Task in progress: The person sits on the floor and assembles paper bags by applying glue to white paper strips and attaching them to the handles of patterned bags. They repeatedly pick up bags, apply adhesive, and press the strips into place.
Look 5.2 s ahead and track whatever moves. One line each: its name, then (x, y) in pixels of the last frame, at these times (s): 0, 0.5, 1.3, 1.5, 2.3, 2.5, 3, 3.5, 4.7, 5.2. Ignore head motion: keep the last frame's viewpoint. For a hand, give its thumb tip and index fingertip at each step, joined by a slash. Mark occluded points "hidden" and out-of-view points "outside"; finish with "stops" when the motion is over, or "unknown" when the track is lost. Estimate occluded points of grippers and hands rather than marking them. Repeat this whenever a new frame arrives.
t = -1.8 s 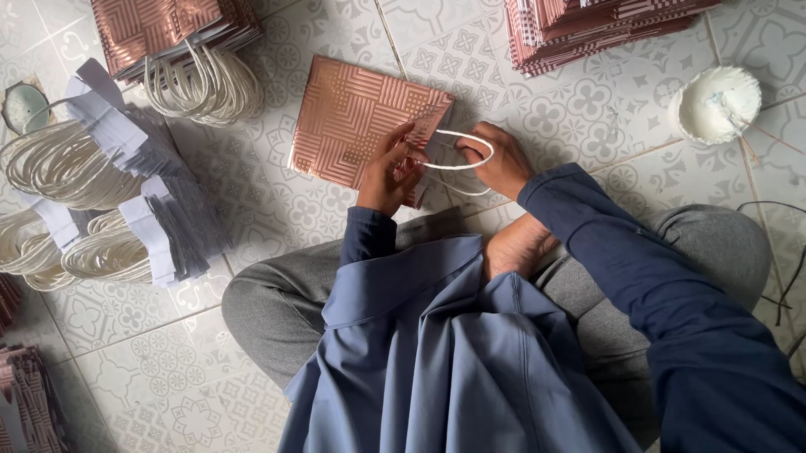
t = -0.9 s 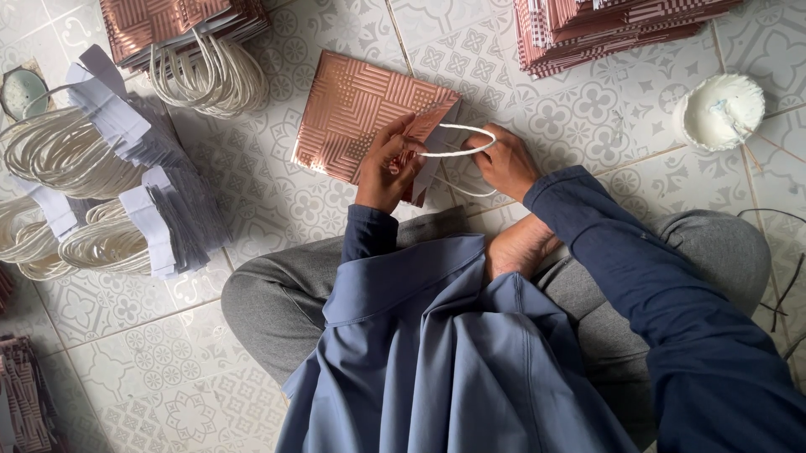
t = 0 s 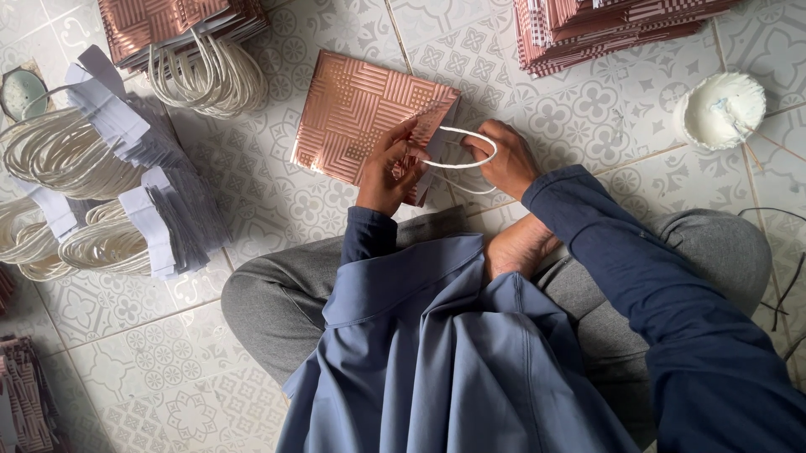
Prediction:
left hand: (427, 163)/(426, 158) (432, 167)/(431, 161) (423, 170)/(440, 160) (411, 129)/(422, 109) (443, 121)/(433, 87) (443, 120)/(433, 87) (442, 122)/(431, 89) (437, 123)/(427, 91) (460, 111)/(455, 77) (462, 110)/(455, 74)
right hand: (471, 142)/(465, 145) (470, 143)/(465, 143) (469, 143)/(466, 141) (471, 142)/(468, 141) (478, 149)/(463, 129) (489, 151)/(468, 141) (464, 190)/(462, 179) (455, 199)/(458, 198) (472, 202)/(450, 182) (453, 195)/(452, 180)

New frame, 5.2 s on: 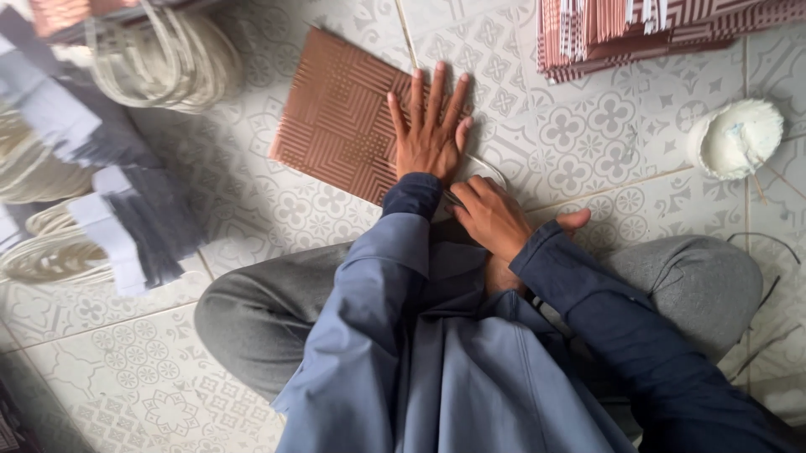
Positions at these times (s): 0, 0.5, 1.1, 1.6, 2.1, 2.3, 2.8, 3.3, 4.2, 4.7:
shiny copper patterned paper bag: (366, 120) (366, 120) (370, 130) (373, 87) outside outside outside stops
pink patterned paper bag with barcode: hidden hidden outside outside outside outside outside outside (632, 65) (473, 207)
white cord handle with paper strip: (477, 181) (474, 183) (471, 188) (465, 203) (170, 67) (175, 66) hidden hidden hidden hidden
left hand: (473, 119)/(466, 77) (480, 105)/(471, 62) (394, 201)/(355, 194) (368, 201)/(318, 168) outside (101, 5)/outside (90, 3)/(206, 17) outside outside (233, 201)/(275, 176)
right hand: (454, 209)/(455, 193) (459, 205)/(458, 201) (466, 119)/(461, 85) (478, 101)/(477, 72) outside (171, 8)/outside (476, 47)/(504, 47) outside outside (603, 218)/(606, 120)

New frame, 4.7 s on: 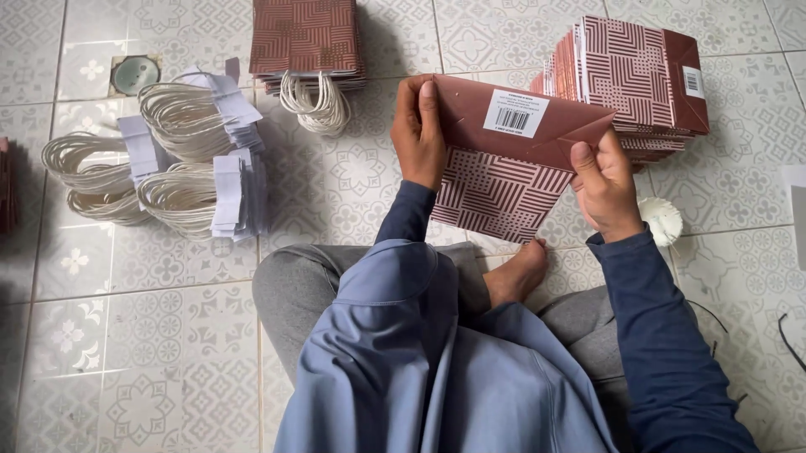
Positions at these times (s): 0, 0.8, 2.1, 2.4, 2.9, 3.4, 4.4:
pink patterned paper bag with barcode: (510, 154) (457, 166) (427, 186) (427, 190) (428, 182) stops
left hand: (423, 87)/(437, 90) (374, 136)/(386, 133) (368, 181)/(366, 173) (366, 180)/(366, 174) (341, 167)/(362, 171) (158, 198)/(135, 187) (129, 194)/(121, 182)
right hand: (577, 145)/(575, 111) (499, 121)/(511, 90) (420, 165)/(423, 124) (428, 135)/(412, 137) (383, 154)/(384, 135) (243, 208)/(247, 183) (240, 199)/(239, 172)

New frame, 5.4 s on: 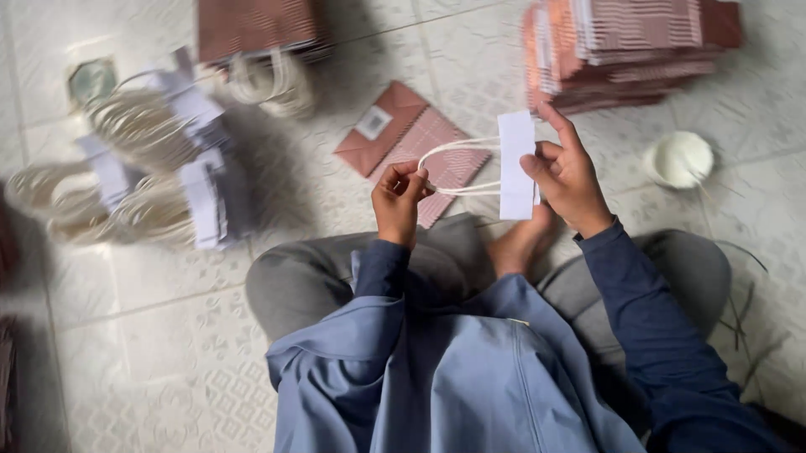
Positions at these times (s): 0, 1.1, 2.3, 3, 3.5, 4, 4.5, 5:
white cord handle with paper strip: (494, 169) (573, 170) (587, 154) (586, 176) (577, 178) stops
white cord handle with paper strip: (494, 159) (571, 158) (589, 161) (582, 155) stops
thin glue applicator stick: (694, 175) (694, 175) (718, 166) (732, 161) (651, 164) (613, 149) (606, 186) (605, 158)
left hand: (424, 172)/(420, 168) (555, 195)/(558, 147) (579, 180)/(575, 144) (581, 188)/(583, 176) (563, 190)/(572, 156) (566, 200)/(567, 162) stops
right hand: (522, 158)/(544, 102) (731, 206)/(753, 181) (751, 164)/(749, 160) (770, 163)/(770, 159) (703, 149)/(698, 146) (644, 138)/(639, 133) (628, 171)/(623, 168) (621, 153)/(622, 149)

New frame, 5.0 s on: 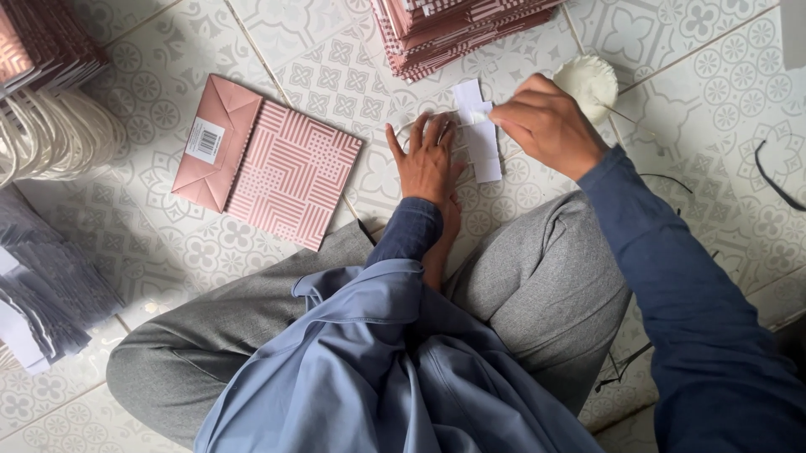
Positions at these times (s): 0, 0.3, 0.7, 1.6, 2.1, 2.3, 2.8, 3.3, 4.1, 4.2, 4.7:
white cord handle with paper strip: (466, 145) (466, 145) (466, 145) (466, 145) (466, 145) (469, 136) (511, 164) (504, 162) stops
white cord handle with paper strip: (455, 118) (455, 118) (455, 118) (455, 118) (455, 118) (455, 118) (455, 118) (428, 116) stops
thin glue applicator stick: (489, 115) (500, 142) (489, 134) (499, 173) (496, 129) (532, 142) (596, 107) (635, 77) (456, 83) (456, 108) (448, 79)
left hand: (461, 166)/(453, 125) (459, 167)/(451, 126) (459, 166)/(451, 125) (460, 167)/(451, 126) (462, 164)/(453, 126) (463, 162)/(451, 122) (500, 171)/(504, 130) (424, 147)/(417, 100) stops
right hand: (495, 119)/(493, 115) (511, 121)/(504, 124) (499, 149)/(487, 155) (514, 181)/(500, 187) (509, 147)/(503, 133) (558, 144)/(550, 139) (619, 103)/(613, 105) (671, 73)/(660, 74) (469, 67)/(465, 69) (462, 105)/(465, 107) (455, 67)/(454, 68)

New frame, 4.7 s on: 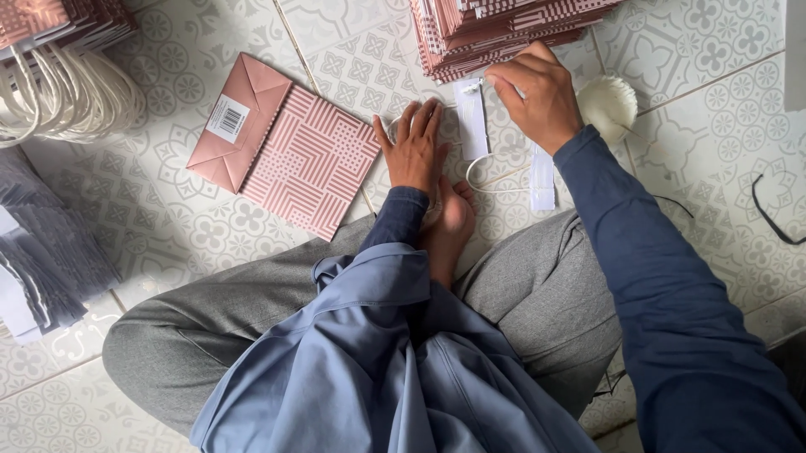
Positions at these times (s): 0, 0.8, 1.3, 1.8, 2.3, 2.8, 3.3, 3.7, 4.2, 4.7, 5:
pink patterned paper bag with barcode: (286, 146) (286, 146) (286, 146) (286, 146) (286, 146) (286, 146) (286, 146) (267, 119) (261, 119) stops
white cord handle with paper strip: (455, 121) (455, 121) (455, 121) (454, 116) (470, 118) (476, 139) (466, 126) (412, 164) (358, 153) (356, 154) (352, 158)
thin glue applicator stick: (480, 84) (485, 105) (486, 120) (628, 123) (616, 126) stops
left hand: (443, 145)/(439, 103) (441, 145)/(438, 102) (442, 144)/(439, 102) (445, 143)/(443, 108) (467, 152)/(456, 117) (458, 167)/(454, 128) (380, 198)/(338, 151) (329, 183)/(312, 139) (317, 167)/(314, 162) stops
right hand: (491, 74)/(490, 74) (496, 86)/(494, 87) (500, 124)/(496, 119) (664, 153)/(652, 133) (629, 164)/(630, 152) (542, 158)/(539, 147) (471, 128)/(472, 119) (420, 161)/(419, 147) (372, 139)/(370, 131) (365, 138)/(360, 130) (367, 141)/(356, 138)

